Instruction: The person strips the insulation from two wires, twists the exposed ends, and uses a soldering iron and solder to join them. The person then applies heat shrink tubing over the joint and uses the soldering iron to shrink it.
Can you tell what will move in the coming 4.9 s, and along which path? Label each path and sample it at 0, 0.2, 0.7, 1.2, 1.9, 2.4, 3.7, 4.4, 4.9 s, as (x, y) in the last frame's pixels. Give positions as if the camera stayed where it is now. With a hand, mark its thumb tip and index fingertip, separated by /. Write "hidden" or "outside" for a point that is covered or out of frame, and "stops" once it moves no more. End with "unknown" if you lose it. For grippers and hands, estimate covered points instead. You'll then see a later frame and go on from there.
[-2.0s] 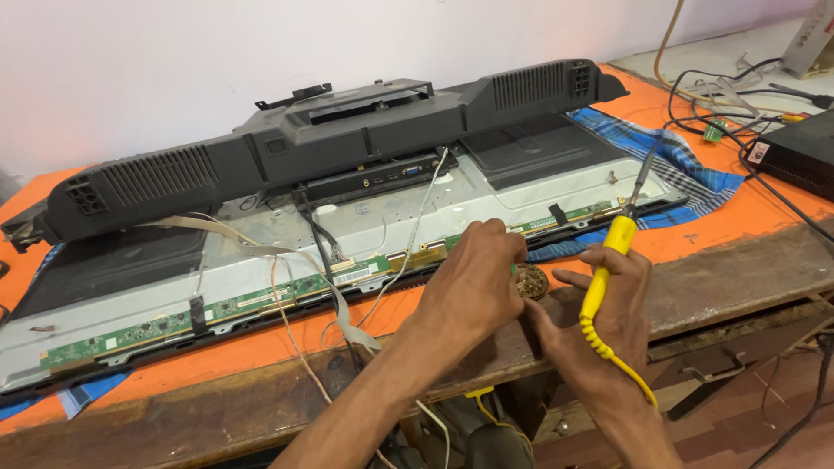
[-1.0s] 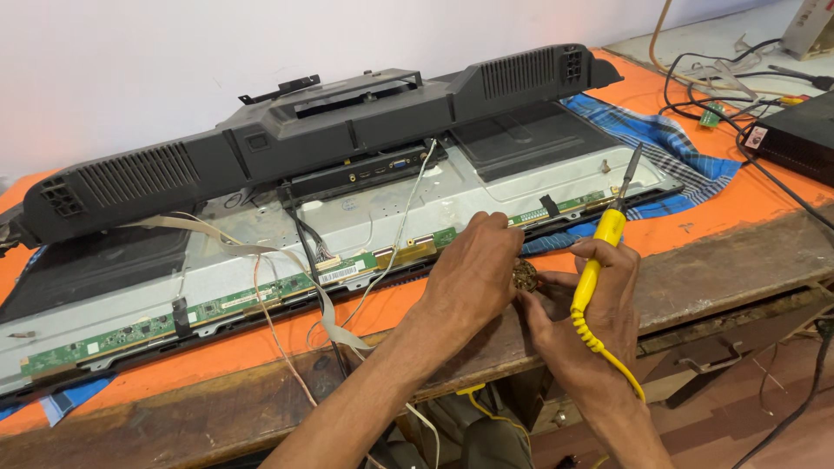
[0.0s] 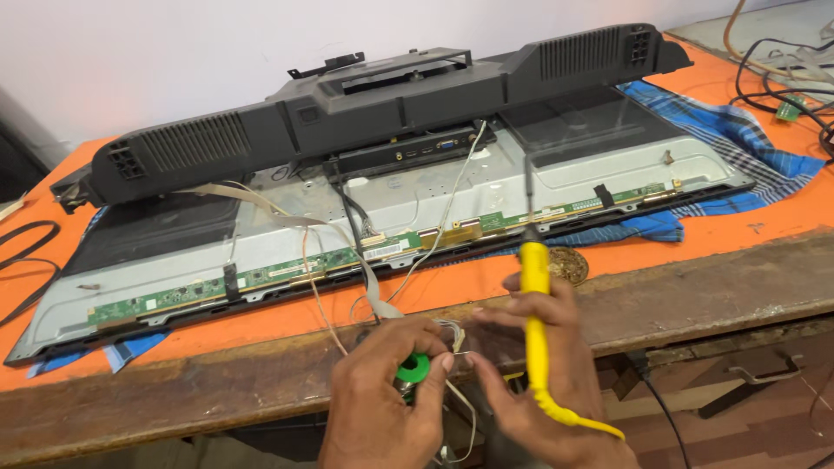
yellow soldering iron: (534, 267) (508, 267) (528, 277) (549, 300) (542, 288) (540, 278) (706, 389) (723, 424) (697, 429)
green solder spool: (412, 371) (413, 367) (416, 383) (424, 382) (434, 350) (442, 337) (451, 330) (458, 326) (459, 327)
grey ribbon cable with white connector and thin wires: (371, 284) (372, 284) (376, 293) (380, 291) (393, 279) (394, 271) (397, 260) stops
left hand: (444, 358)/(435, 348) (445, 358)/(437, 347) (452, 371)/(444, 365) (457, 372)/(447, 365) (460, 349)/(456, 349) (457, 337)/(455, 335) (462, 332)/(454, 317) stops
right hand: (472, 352)/(516, 299) (458, 357)/(478, 310) (468, 359)/(518, 313) (481, 362)/(537, 344) (486, 353)/(532, 318) (489, 348)/(531, 308) (690, 444)/(644, 397) (772, 432)/(686, 430) (723, 430)/(665, 421)

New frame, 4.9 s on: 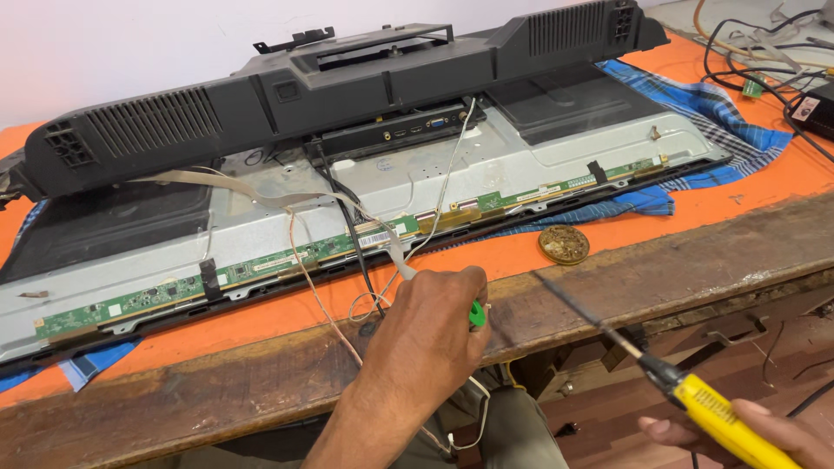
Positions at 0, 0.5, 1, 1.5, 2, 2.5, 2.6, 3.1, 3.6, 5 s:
yellow soldering iron: (691, 393) (645, 393) (628, 386) (623, 380) (621, 378) (630, 379) (646, 377) (668, 383) (817, 375) (669, 409)
green solder spool: (476, 315) (477, 314) (478, 313) (477, 312) (476, 312) (475, 313) (477, 312) (459, 301) (533, 308) (617, 259)
left hand: (481, 318)/(472, 307) (480, 317)/(472, 310) (483, 316)/(472, 305) (481, 313)/(473, 307) (481, 312)/(472, 304) (479, 314)/(471, 305) (479, 311)/(471, 301) (478, 306)/(470, 295) (528, 341)/(542, 285) (482, 327)/(477, 320)
right hand: (715, 392)/(660, 389) (720, 429)/(678, 384) (691, 407)/(671, 384) (689, 399)/(671, 376) (689, 399)/(670, 377) (686, 399)/(658, 358) (709, 399)/(678, 358) (748, 430)/(712, 377) outside/(789, 383) (702, 418)/(653, 428)

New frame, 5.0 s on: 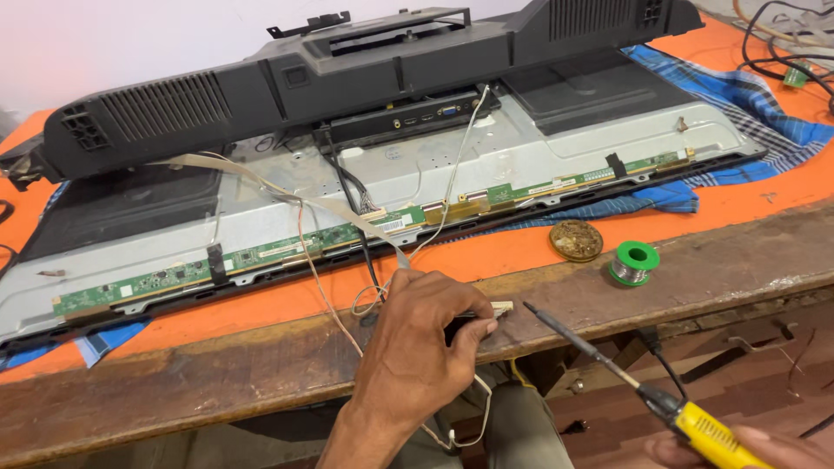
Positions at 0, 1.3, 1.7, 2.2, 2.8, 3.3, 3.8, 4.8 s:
yellow soldering iron: (684, 417) (618, 443) (612, 439) (617, 437) (756, 429) (730, 396) (651, 431) (622, 421)
left hand: (487, 327)/(482, 319) (500, 304)/(497, 297) (503, 303)/(498, 294) (505, 306)/(501, 294) (502, 303)/(501, 293) (503, 303)/(501, 300) (502, 301)/(499, 294) (503, 302)/(502, 291)
right hand: (720, 429)/(667, 435) (682, 444)/(639, 443) (675, 442)/(637, 440) (674, 440)/(641, 435) (793, 434)/(770, 410) (781, 421)/(762, 399) (699, 465)/(693, 447) (659, 463)/(651, 438)

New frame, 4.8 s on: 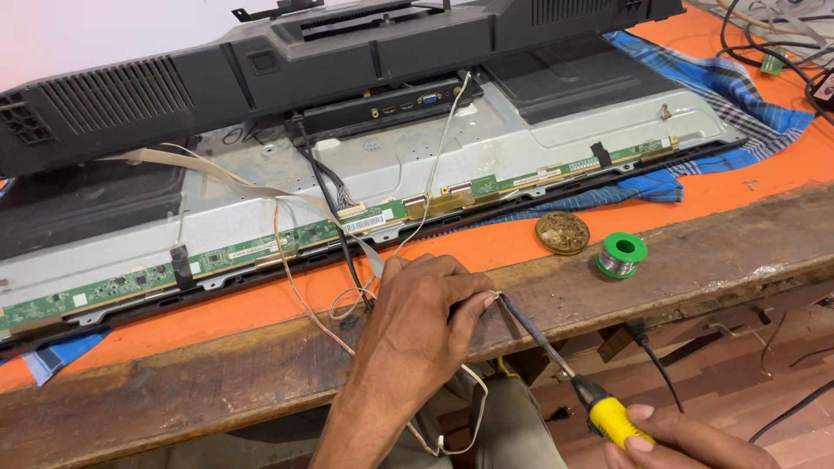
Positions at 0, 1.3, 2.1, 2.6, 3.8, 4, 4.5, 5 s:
yellow soldering iron: (605, 412) (612, 409) (599, 403) (591, 399) (617, 409) (621, 407) stops
right hand: (641, 452)/(633, 427) (637, 452)/(633, 414) (629, 447)/(626, 404) (616, 467)/(600, 431) (662, 462)/(648, 429) (666, 453)/(648, 423) (647, 436)/(673, 415) (652, 446)/(665, 413)

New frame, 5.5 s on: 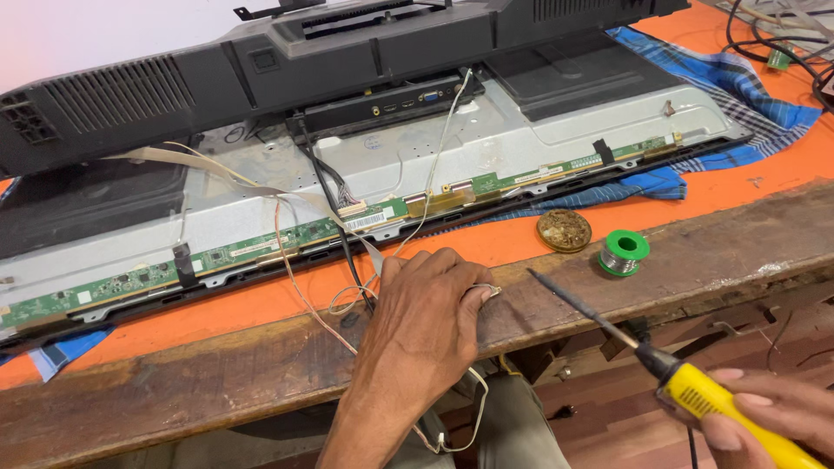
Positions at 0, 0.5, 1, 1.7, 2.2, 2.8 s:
yellow soldering iron: (684, 383) (655, 391) (617, 408) (611, 405) (750, 446) outside
grey ribbon cable with white connector and thin wires: (371, 250) (371, 251) (374, 250) (375, 249) (362, 251) (321, 235)
left hand: (484, 293)/(486, 289) (486, 295)/(487, 287) (486, 298)/(488, 288) (490, 296)/(487, 288) (474, 296)/(476, 288) (438, 298)/(435, 283)
right hand: (684, 412)/(714, 389) (677, 414)/(705, 397) (654, 456)/(639, 415) (647, 453)/(635, 407) (725, 438)/(733, 406) outside

